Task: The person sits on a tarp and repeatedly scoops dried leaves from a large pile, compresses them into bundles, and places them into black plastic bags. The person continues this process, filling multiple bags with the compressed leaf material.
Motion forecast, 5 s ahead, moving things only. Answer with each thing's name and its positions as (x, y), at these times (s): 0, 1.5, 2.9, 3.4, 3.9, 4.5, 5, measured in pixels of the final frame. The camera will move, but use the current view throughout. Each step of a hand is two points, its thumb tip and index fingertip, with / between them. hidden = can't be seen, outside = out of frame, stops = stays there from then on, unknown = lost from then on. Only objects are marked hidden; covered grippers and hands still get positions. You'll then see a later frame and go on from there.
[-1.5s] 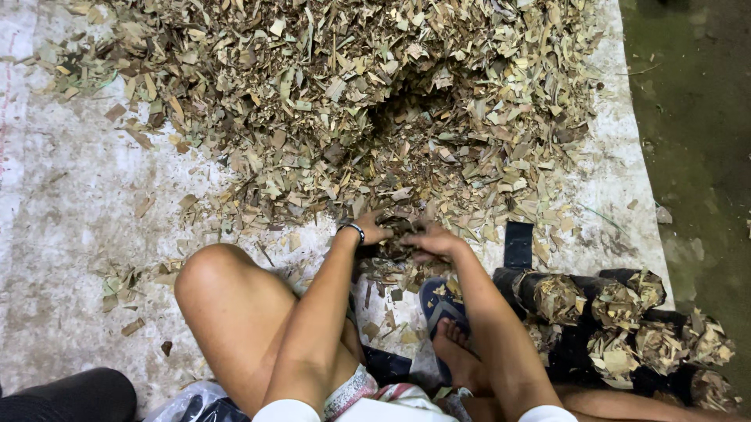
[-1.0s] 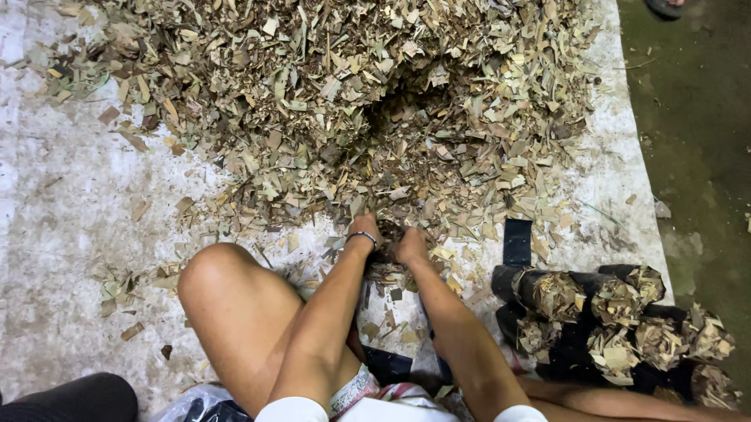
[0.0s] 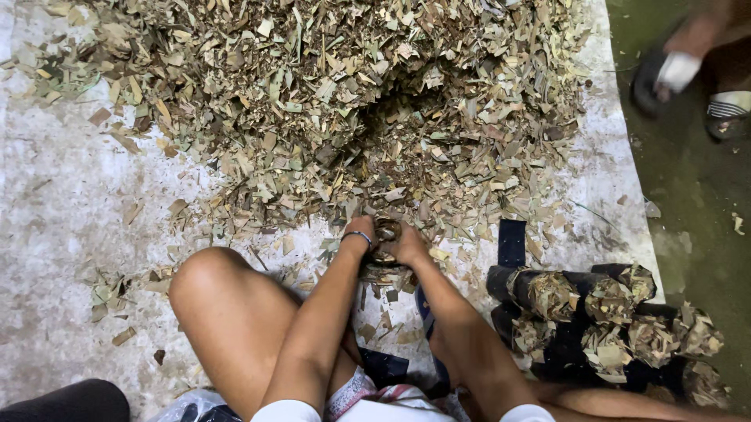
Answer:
left hand: (369, 232)/(369, 225) (369, 229)/(369, 219) (382, 235)/(370, 224) (383, 228)/(388, 210) (385, 238)/(375, 221) stops
right hand: (379, 247)/(392, 222) (391, 241)/(400, 225) (395, 236)/(401, 210) (405, 219)/(403, 212) (392, 246)/(400, 238) (392, 242)/(398, 216) (391, 173)/(427, 166)

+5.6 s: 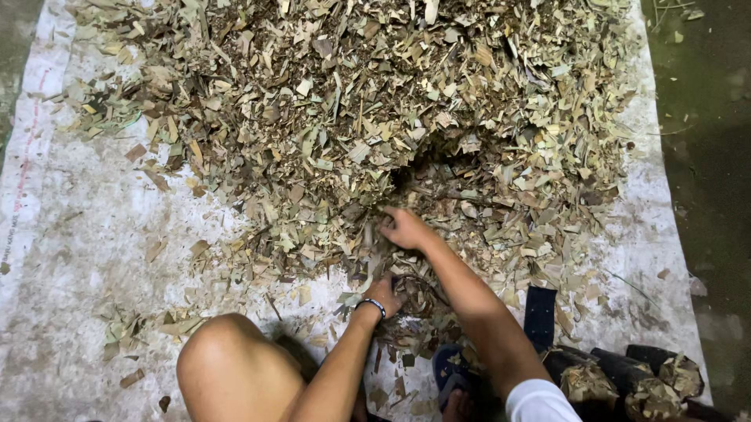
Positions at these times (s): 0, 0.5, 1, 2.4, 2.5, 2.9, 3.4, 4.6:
small black plastic bag filled with dried leaves: (412, 297) (414, 298) (412, 296) (421, 294) (418, 293) (421, 294) (422, 287) (420, 281)
handful of dried leaves: hidden hidden hidden hidden hidden hidden (445, 200) (433, 234)
left hand: (404, 297)/(390, 277) (405, 298)/(389, 271) (404, 295)/(392, 272) (415, 272)/(393, 256) (411, 269)/(395, 256) (413, 292)/(410, 270) (411, 283)/(409, 259) (411, 289)/(412, 262)
right hand: (381, 231)/(383, 209) (390, 212)/(408, 187) (389, 234)/(407, 182) (436, 254)/(421, 227) (437, 238)/(432, 205) (415, 248)/(415, 213) (451, 231)/(435, 211) (447, 242)/(441, 223)

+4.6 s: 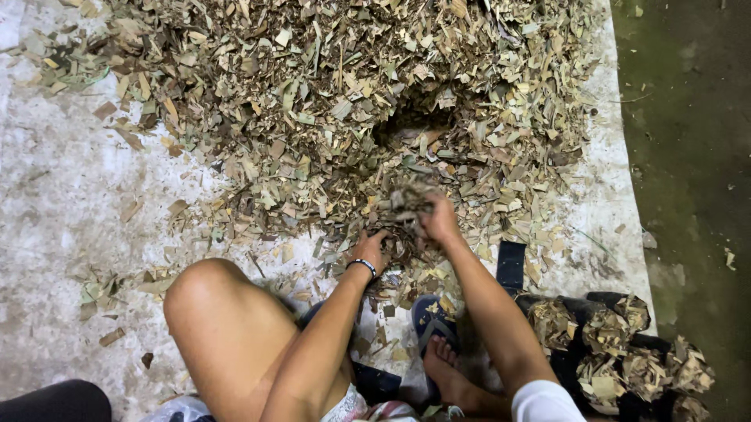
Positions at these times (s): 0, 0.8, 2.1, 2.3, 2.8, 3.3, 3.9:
left hand: (390, 257)/(390, 232) (382, 247)/(380, 231) (378, 247)/(388, 223) (385, 252)/(387, 225) (380, 226)/(363, 206) (387, 243)/(371, 241) (373, 239)/(369, 237)
right hand: (423, 213)/(417, 194) (410, 268)/(390, 244) (397, 263)/(388, 243) (399, 276)/(396, 254) (394, 266)/(395, 242) (396, 235)/(397, 225) (397, 267)/(383, 240)

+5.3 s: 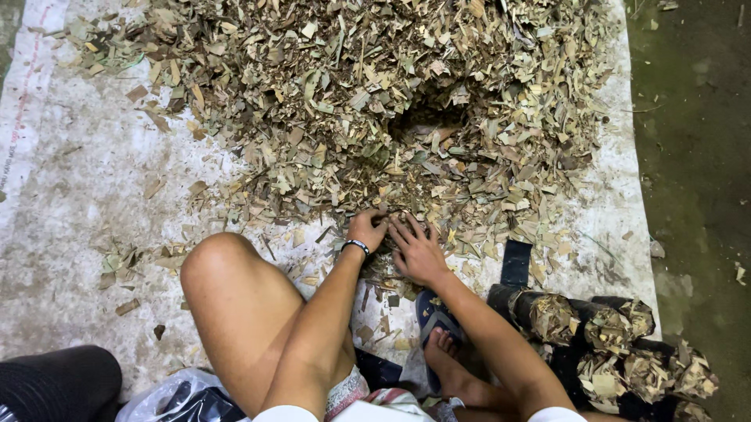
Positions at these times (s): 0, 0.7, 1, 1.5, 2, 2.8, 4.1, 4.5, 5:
left hand: (385, 220)/(382, 212) (379, 220)/(382, 214) (385, 224)/(374, 221) (382, 224)/(380, 210) (390, 217)/(389, 209) (373, 201)/(375, 197) (374, 219)/(378, 214) (378, 224)/(373, 221) (375, 229)/(372, 226)
right hand: (396, 252)/(392, 224) (384, 263)/(388, 224) (395, 258)/(393, 218) (397, 243)/(397, 223) (400, 256)/(399, 221) (399, 254)/(407, 217) (387, 264)/(385, 229) (385, 269)/(387, 226) (396, 269)/(384, 236)

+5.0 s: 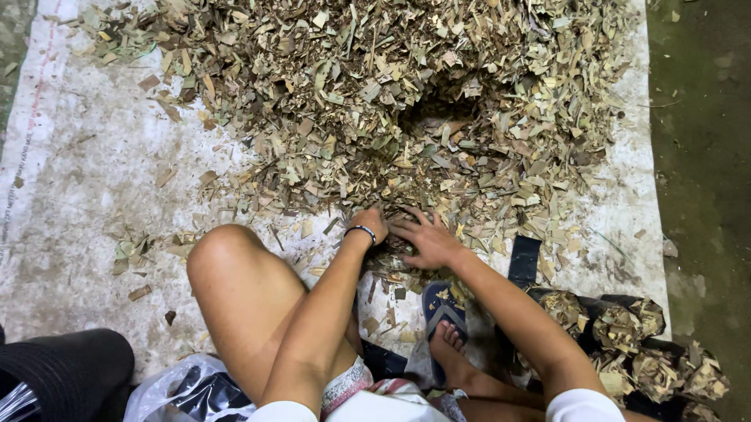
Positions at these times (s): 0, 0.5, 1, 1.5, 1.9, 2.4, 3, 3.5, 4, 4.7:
left hand: (384, 220)/(381, 217) (386, 226)/(381, 217) (393, 225)/(387, 206) (392, 214)/(393, 206) (395, 219)/(393, 213) (395, 217)/(393, 211) (391, 217)/(394, 212) (398, 227)/(394, 215) (410, 225)/(400, 218) (405, 232)/(400, 216)
right hand: (405, 260)/(394, 228) (392, 271)/(389, 237) (417, 234)/(425, 223) (415, 243)/(413, 219) (398, 251)/(404, 220) (394, 248)/(405, 215) (393, 257)/(400, 221) (424, 236)/(430, 218) (416, 226)/(414, 224) (411, 233)/(408, 223)

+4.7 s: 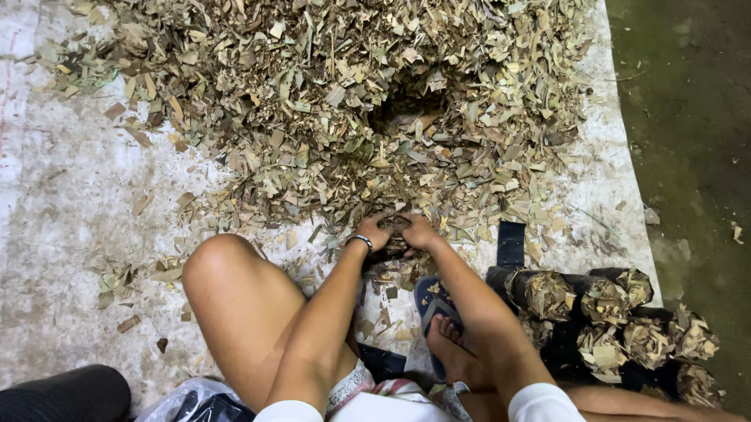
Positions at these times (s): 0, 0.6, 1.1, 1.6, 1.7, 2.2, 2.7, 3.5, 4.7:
left hand: (391, 229)/(384, 213) (388, 221)/(386, 215) (385, 215)/(383, 211) (368, 205)/(368, 203) (367, 212)/(369, 204) (383, 231)/(377, 219) (382, 232)/(382, 219) (404, 248)/(398, 207) (410, 223)/(385, 215)
right hand: (396, 229)/(393, 219) (398, 244)/(393, 222) (382, 257)/(389, 228) (395, 244)/(392, 226) (406, 233)/(400, 217) (405, 225)/(412, 220) (407, 231)/(412, 225) (411, 243)/(415, 218) (417, 195)/(406, 180)

